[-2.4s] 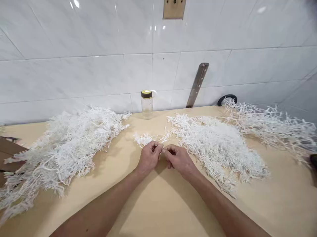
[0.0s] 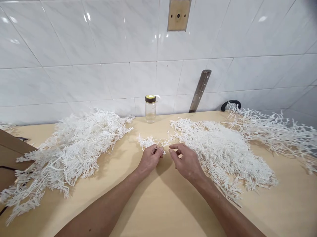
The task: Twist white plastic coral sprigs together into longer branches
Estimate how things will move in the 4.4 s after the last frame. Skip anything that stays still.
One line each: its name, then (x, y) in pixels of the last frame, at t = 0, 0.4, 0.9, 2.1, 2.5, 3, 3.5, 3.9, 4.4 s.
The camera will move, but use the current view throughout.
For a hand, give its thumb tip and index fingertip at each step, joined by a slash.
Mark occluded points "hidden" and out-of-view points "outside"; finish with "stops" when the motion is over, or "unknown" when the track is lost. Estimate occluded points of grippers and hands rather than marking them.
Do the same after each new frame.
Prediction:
right hand: (173, 150)/(170, 149) (167, 152)/(168, 160) (166, 155)/(168, 160) (166, 155)/(167, 159) (166, 155)/(166, 155) (165, 155)/(166, 159) (164, 154)/(166, 159) (163, 153)/(166, 159) (165, 155)/(167, 160)

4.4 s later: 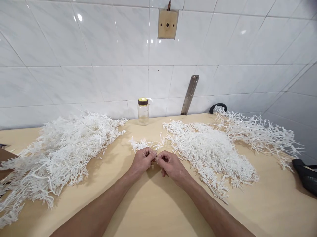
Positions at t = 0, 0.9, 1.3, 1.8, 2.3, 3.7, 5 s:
white plastic coral branch cluster: (142, 144) (142, 144) (142, 144) (142, 144) (145, 153) (147, 147) (160, 162)
small white plastic coral sprig: (157, 156) (155, 156) (154, 155) (150, 154) hidden hidden hidden
left hand: (158, 151)/(154, 158) (157, 148)/(154, 155) (158, 149)/(154, 156) (157, 152)/(156, 156) (162, 167)/(169, 156) (148, 139)/(147, 144) (163, 154)/(160, 152)
right hand: (157, 158)/(159, 162) (164, 154)/(163, 151) (158, 158)/(157, 159) (167, 152)/(167, 155) (172, 147)/(172, 152) (164, 153)/(164, 155) (162, 151)/(163, 156)

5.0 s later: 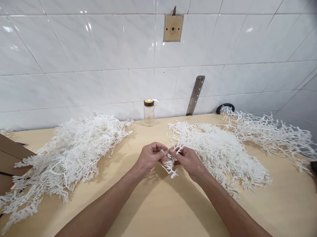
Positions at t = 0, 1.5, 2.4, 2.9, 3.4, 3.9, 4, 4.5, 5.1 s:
white plastic coral branch cluster: (169, 160) (160, 157) (166, 168) (164, 166) (158, 154) (166, 161) (167, 163) (166, 161) (165, 161)
left hand: (171, 153)/(167, 151) (151, 152)/(153, 154) (166, 167)/(169, 175) (153, 163)/(158, 169) (170, 181)/(175, 187) (164, 161)/(167, 166) (164, 162)/(169, 168) (168, 159)/(170, 156) (169, 153)/(163, 158)
right hand: (169, 150)/(170, 155) (171, 155)/(173, 161) (170, 158)/(169, 160) (168, 161)/(167, 163) (169, 160)/(168, 161) (173, 158)/(171, 159) (172, 158)/(171, 158) (174, 154)/(172, 154) (175, 152)/(173, 155)

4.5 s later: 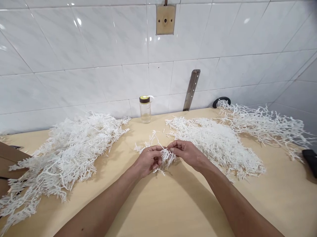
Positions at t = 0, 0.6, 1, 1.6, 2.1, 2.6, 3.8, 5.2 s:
left hand: (165, 155)/(166, 152) (165, 149)/(159, 154) (165, 147)/(159, 153) (163, 148)/(159, 153) (159, 149)/(155, 153) (165, 152)/(162, 153) (167, 155)/(165, 159) (168, 158)/(165, 160)
right hand: (170, 150)/(169, 150) (171, 147)/(169, 151) (168, 156)/(164, 149) (169, 151)/(166, 152) (169, 145)/(170, 152) (167, 146)/(170, 155) (169, 148)/(167, 150) (190, 138)/(189, 138)

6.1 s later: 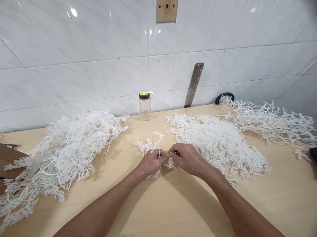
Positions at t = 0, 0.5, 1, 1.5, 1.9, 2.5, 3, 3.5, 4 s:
right hand: (172, 153)/(171, 159) (179, 141)/(177, 141) (170, 158)/(169, 159) (173, 154)/(173, 158) (183, 145)/(182, 148) (170, 156)/(170, 159) (172, 156)/(170, 159) (170, 152)/(170, 157) (172, 155)/(172, 160)

